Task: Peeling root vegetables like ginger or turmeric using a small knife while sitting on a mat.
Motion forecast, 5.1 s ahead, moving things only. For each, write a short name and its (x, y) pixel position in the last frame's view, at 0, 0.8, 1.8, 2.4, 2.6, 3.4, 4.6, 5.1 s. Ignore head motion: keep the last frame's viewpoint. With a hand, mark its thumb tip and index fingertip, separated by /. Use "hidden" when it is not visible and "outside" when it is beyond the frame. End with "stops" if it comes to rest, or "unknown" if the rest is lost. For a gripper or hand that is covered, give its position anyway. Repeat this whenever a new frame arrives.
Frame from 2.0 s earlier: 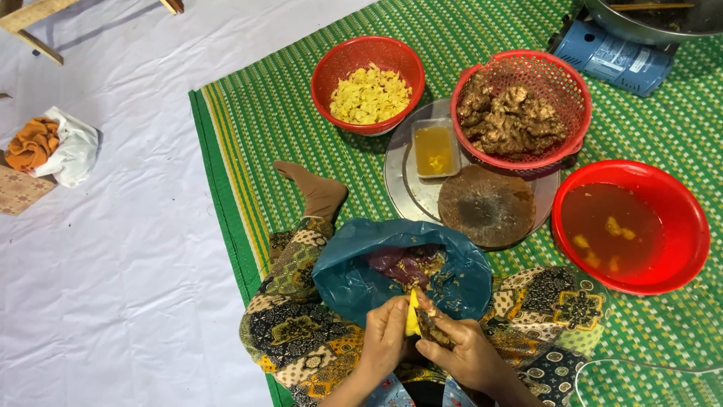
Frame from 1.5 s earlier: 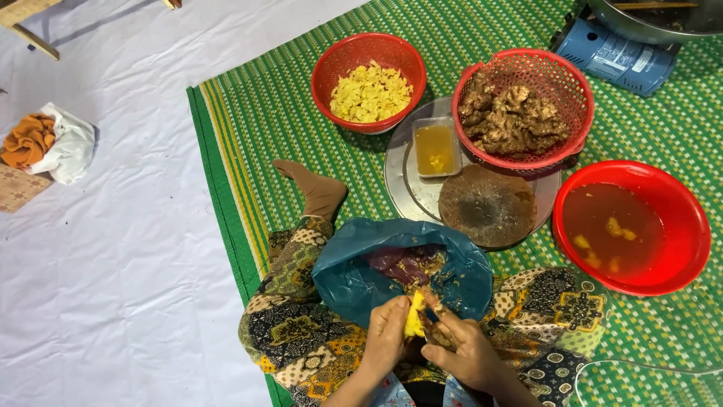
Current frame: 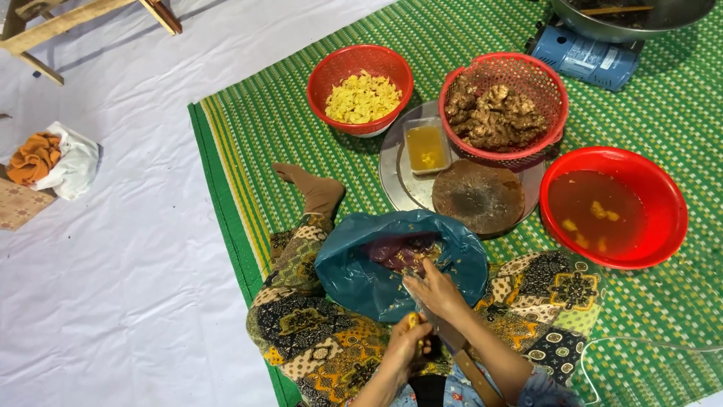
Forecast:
peeled yellow ginger piece: (413, 323) (394, 325) (386, 331) (391, 353) (389, 360) (394, 370) (369, 378) (372, 368)
knife with wooden handle: (452, 341) (424, 330) (412, 326) (423, 357) (423, 364) (432, 379) (400, 375) (404, 371)
blue plastic bag of peels: (400, 263) (399, 261) (380, 234) (384, 243) stops
red plastic water basin: (613, 207) (613, 207) (613, 207) (613, 207) (613, 207) (613, 207) (613, 207) (605, 227)
left hand: (430, 327)/(428, 324) (413, 327)/(409, 330) (400, 329)/(398, 331) (406, 350)/(405, 354) (408, 356)/(406, 362) (415, 368)/(407, 381) (384, 370)/(377, 381) (388, 363)/(381, 373)
right hand: (405, 278)/(414, 263) (402, 248)/(408, 235) (375, 199)/(375, 157) (419, 281)/(443, 285) (419, 288)/(446, 283) (506, 285)/(529, 271) (619, 85)/(602, 95) (694, 154)/(671, 149)

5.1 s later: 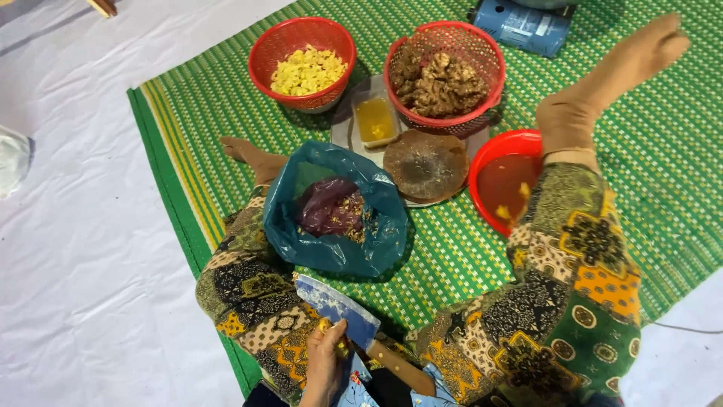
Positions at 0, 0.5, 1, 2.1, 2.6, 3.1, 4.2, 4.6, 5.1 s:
peeled yellow ginger piece: (330, 331) (333, 329) (323, 320) (360, 212) (344, 203) (346, 208) (341, 214) stops
knife with wooden handle: (360, 331) (364, 333) (354, 322) (446, 197) (374, 188) (365, 192) (357, 189) stops
red plastic water basin: (533, 184) (524, 196) (536, 198) stops
left hand: (345, 325)/(339, 335) (350, 325)/(349, 330) (340, 313)/(335, 323) (349, 197)/(362, 194) (332, 184)/(350, 174) (337, 187)/(360, 177) (331, 193)/(352, 184) (333, 196)/(347, 185) (334, 202)/(344, 189)
right hand: (588, 103)/(572, 103) (525, 241)/(498, 257) (534, 260)/(520, 283) (380, 167)/(371, 163) (377, 202)/(351, 162) (373, 207)/(342, 168) (365, 204)/(330, 172) (365, 205)/(332, 165) (366, 205)/(330, 171)

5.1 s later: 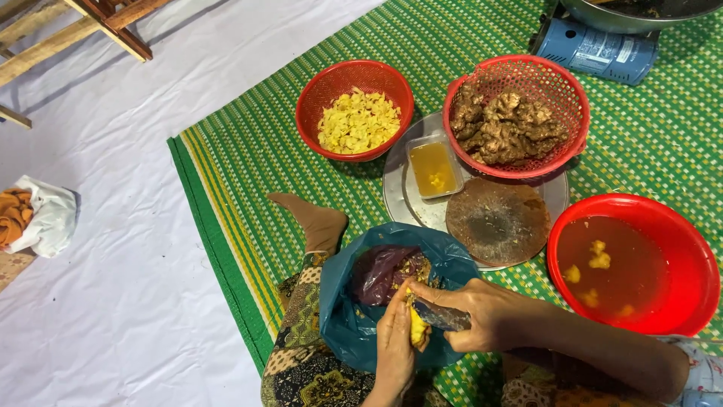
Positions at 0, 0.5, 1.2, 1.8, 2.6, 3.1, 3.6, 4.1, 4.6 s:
left hand: (406, 307)/(412, 280) (407, 309)/(408, 281) (411, 311)/(406, 280) (411, 315)/(405, 283) (412, 316)/(406, 285) (411, 323)/(411, 285) (407, 322)/(409, 289) (411, 330)/(420, 303) (390, 313)/(412, 289)

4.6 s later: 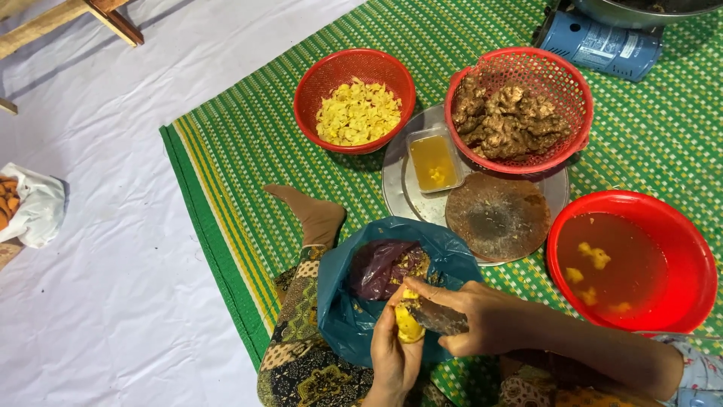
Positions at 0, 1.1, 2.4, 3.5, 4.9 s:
peeled yellow ginger piece: (408, 318) (404, 311) (409, 305) (391, 365) (426, 299)
knife with wooden handle: (442, 318) (446, 314) (446, 313) outside (475, 337)
left hand: (388, 308)/(411, 283) (381, 300)/(405, 277) (386, 298)/(407, 274) (376, 361)/(386, 337) (434, 318)/(426, 280)
right hand: (454, 342)/(403, 282) (457, 336)/(406, 283) (458, 331)/(407, 296) outside/(422, 389) (464, 354)/(441, 282)

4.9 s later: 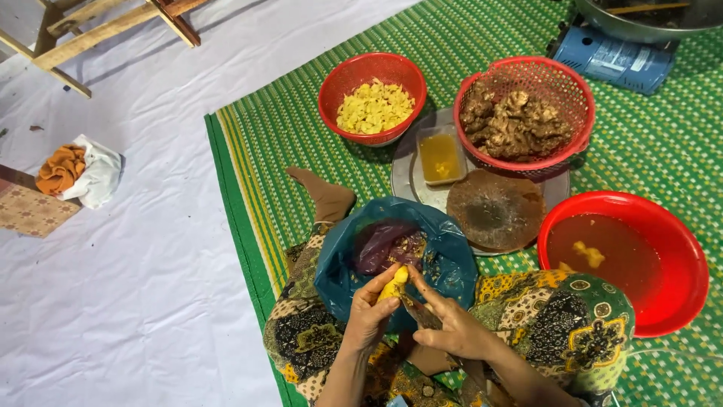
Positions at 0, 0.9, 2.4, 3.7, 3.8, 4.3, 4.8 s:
peeled yellow ginger piece: (394, 286) (379, 300) (376, 295) (373, 301) (371, 298) stops
knife with wooden handle: (432, 322) (489, 352) (408, 284) (406, 290) (405, 290) (393, 298) (404, 290)
left hand: (399, 304)/(397, 269) (368, 300)/(386, 276) (365, 291)/(385, 273) (353, 297)/(379, 279) (349, 291)/(377, 275) (353, 291)/(375, 272) (354, 294)/(373, 274)
right hand: (417, 336)/(408, 270) (432, 334)/(403, 263) (413, 300)/(376, 262) (409, 309)/(372, 270) (409, 309)/(370, 270) (401, 318)/(356, 275) (405, 311)/(368, 271)

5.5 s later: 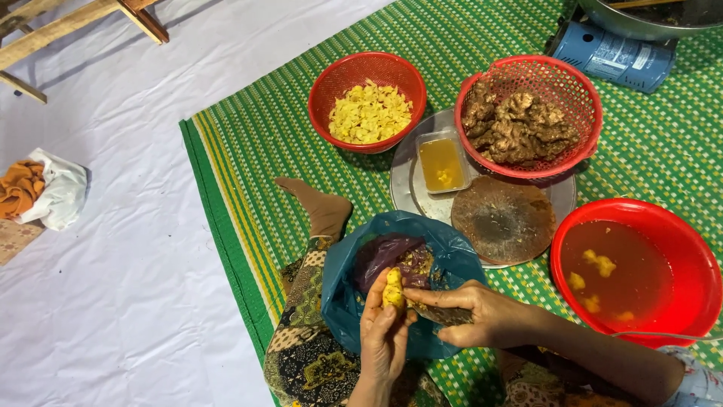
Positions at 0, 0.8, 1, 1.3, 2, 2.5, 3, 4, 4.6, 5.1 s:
peeled yellow ginger piece: (393, 292) (396, 298) (396, 298) (396, 299) (402, 302) (396, 294) (401, 298) (399, 304) stops
left hand: (394, 307)/(388, 273) (407, 321)/(398, 280) (407, 320)/(399, 281) (407, 322)/(400, 280) (406, 319)/(402, 285) (409, 314)/(395, 275) (418, 322)/(405, 277) (419, 323)/(399, 281) stops
right hand: (453, 334)/(403, 299) (452, 342)/(404, 279) (453, 342)/(403, 280) (453, 342)/(403, 278) (452, 339)/(407, 289) (454, 339)/(404, 288) (455, 342)/(405, 299) (451, 339)/(406, 284) stops

